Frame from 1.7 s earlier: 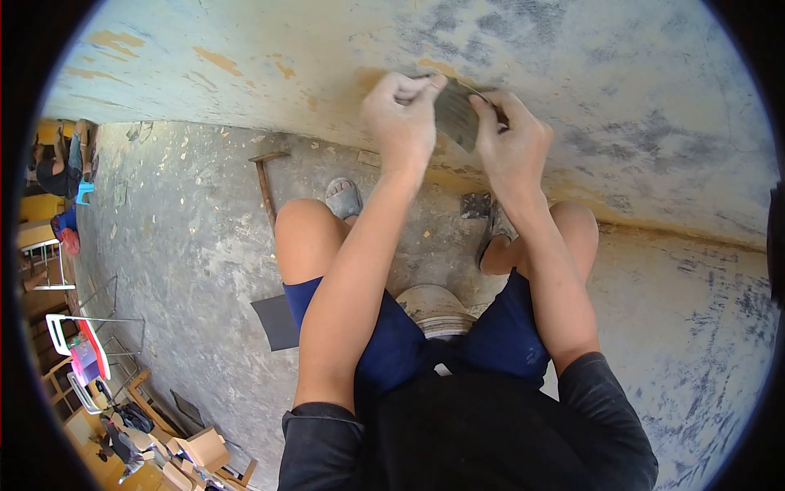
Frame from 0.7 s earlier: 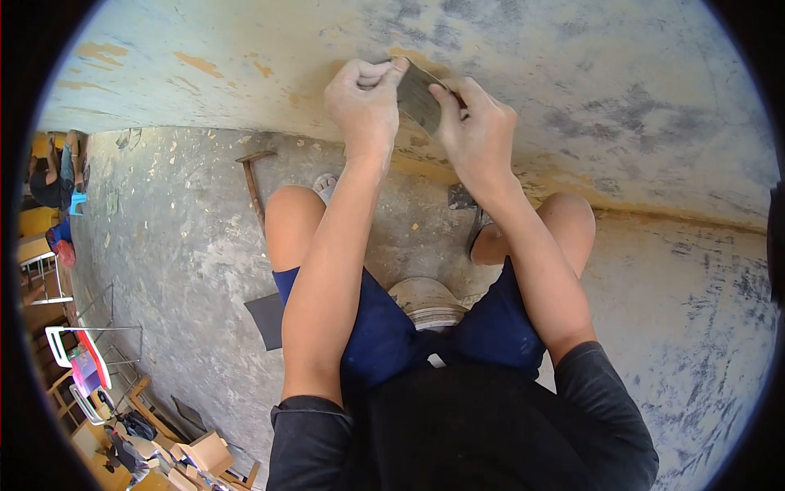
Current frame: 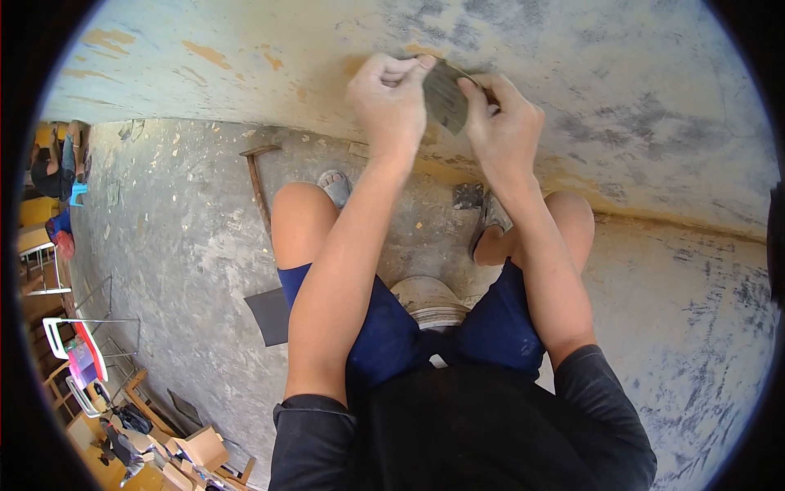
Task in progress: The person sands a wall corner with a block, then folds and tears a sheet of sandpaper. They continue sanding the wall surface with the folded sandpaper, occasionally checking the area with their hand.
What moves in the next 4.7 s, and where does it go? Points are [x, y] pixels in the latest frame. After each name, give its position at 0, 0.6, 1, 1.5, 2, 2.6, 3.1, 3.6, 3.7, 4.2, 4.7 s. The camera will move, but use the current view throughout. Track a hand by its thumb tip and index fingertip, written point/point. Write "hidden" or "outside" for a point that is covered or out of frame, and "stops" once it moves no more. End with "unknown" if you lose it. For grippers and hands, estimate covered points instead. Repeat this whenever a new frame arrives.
folded grey-green sandpaper piece: [445, 96] [440, 93] [435, 92] [449, 97] [461, 101] [456, 104] [451, 101] stops

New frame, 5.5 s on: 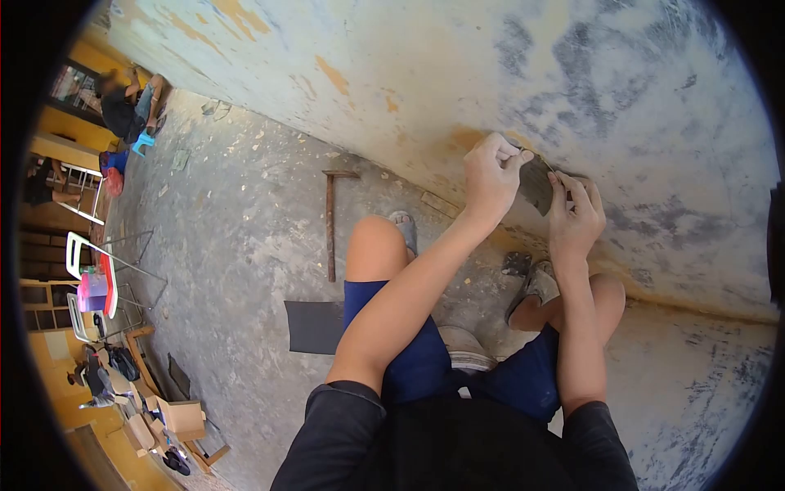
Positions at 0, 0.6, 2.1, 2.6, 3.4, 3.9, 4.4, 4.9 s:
folded grey-green sandpaper piece: [536, 183] [522, 169] [539, 174] [532, 183] [529, 208] [541, 187] [553, 181] [551, 177]
left hand: [525, 150]/[513, 157] [514, 141]/[501, 153] [526, 146]/[511, 156] [526, 162]/[510, 167] [520, 203]/[514, 200] [527, 202]/[520, 191] [471, 123]/[431, 124] [481, 98]/[457, 134]
right hand: [555, 177]/[562, 174] [547, 168]/[552, 173] [556, 175]/[560, 179] [549, 177]/[561, 178] [525, 210]/[536, 174] [551, 198]/[536, 166] [567, 185]/[544, 150] [568, 177]/[538, 148]

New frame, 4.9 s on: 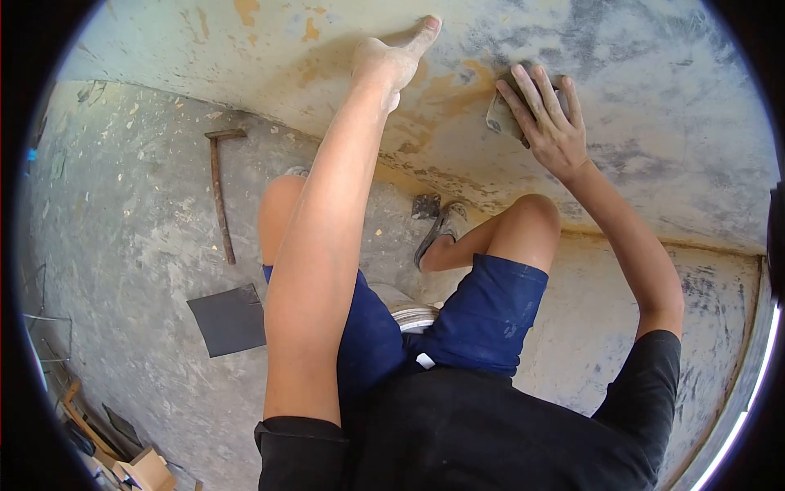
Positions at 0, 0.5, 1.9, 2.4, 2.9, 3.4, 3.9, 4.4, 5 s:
folded grey-green sandpaper piece: [510, 112] [513, 103] [524, 110] [514, 107] [510, 108] [486, 91] [471, 93] [463, 98] [467, 104]
left hand: [442, 21]/[389, 64] [434, 22]/[391, 62] [436, 23]/[405, 49] stops
right hand: [526, 112]/[500, 81] [520, 103]/[497, 74] [528, 111]/[507, 83] [524, 105]/[499, 78] [518, 110]/[498, 80] [497, 95]/[476, 66] [485, 91]/[469, 58] [483, 99]/[462, 66] [492, 111]/[470, 74]

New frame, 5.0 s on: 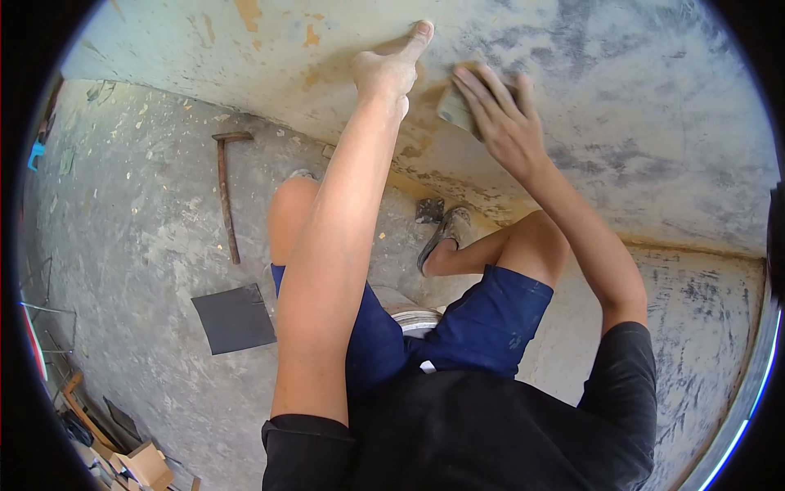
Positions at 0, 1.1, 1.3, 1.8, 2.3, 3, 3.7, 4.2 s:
folded grey-green sandpaper piece: [462, 107] [509, 131] [458, 104] [452, 98] [451, 96] [497, 114] [440, 93] [441, 90]
right hand: [488, 113]/[465, 76] [518, 135]/[502, 99] [480, 115]/[461, 78] [474, 104]/[458, 69] [479, 104]/[460, 68] [502, 114]/[484, 79] [466, 97]/[440, 66] [468, 96]/[444, 66]

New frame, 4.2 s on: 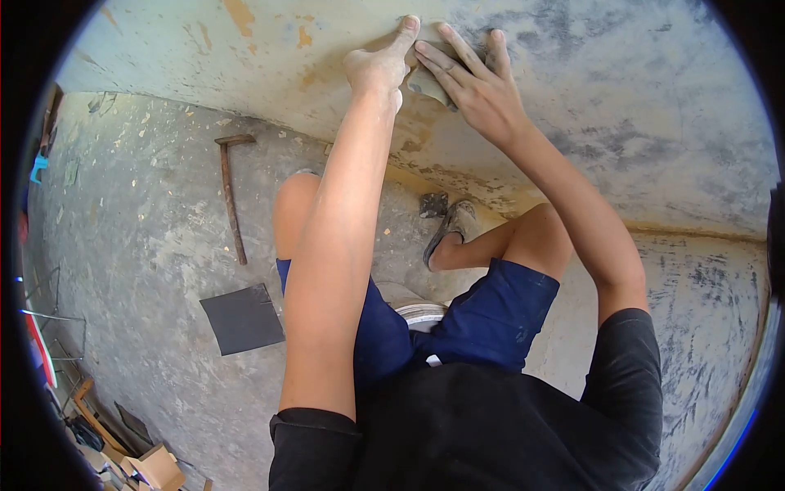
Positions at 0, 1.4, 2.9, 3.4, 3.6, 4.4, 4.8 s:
folded grey-green sandpaper piece: [433, 81] [465, 93] [488, 103] [479, 102] [453, 89] [455, 88] [475, 94]
right hand: [460, 85]/[434, 58] [476, 91]/[452, 64] [497, 107]/[476, 75] [498, 105]/[469, 75] [474, 91]/[448, 62] [470, 88]/[447, 62] [485, 89]/[462, 63]

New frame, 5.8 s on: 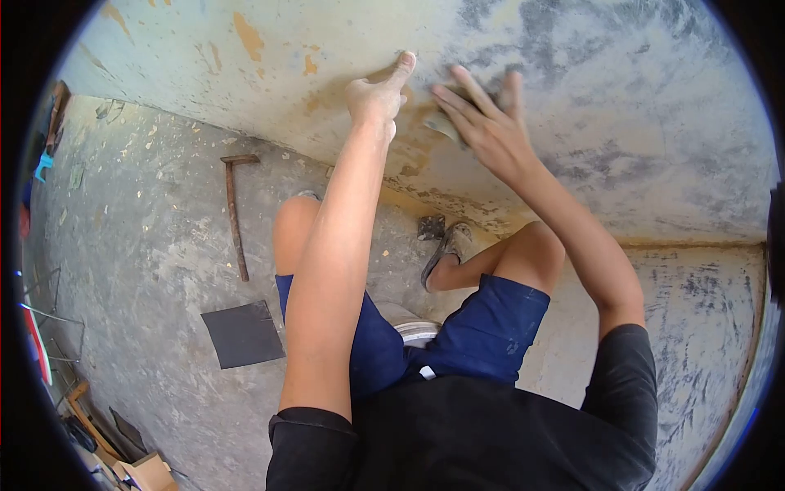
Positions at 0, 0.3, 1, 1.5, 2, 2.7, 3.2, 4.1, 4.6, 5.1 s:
folded grey-green sandpaper piece: [451, 122] [482, 130] [442, 116] [441, 111] [426, 106] [473, 131] [443, 112] [445, 97] [482, 105] [477, 105]
left hand: [413, 54]/[398, 70] [413, 53]/[400, 67] [373, 46]/[370, 70] [377, 49]/[378, 78] [381, 52]/[383, 73] [393, 52]/[387, 71] [409, 56]/[395, 67] stops
right hand: [466, 123]/[449, 97] [488, 128]/[470, 102] [467, 121]/[447, 87] [467, 116]/[447, 83] [456, 112]/[432, 81] [488, 136]/[471, 98] [466, 120]/[444, 82] [468, 101]/[442, 67] [492, 108]/[465, 74] [488, 107]/[466, 76]

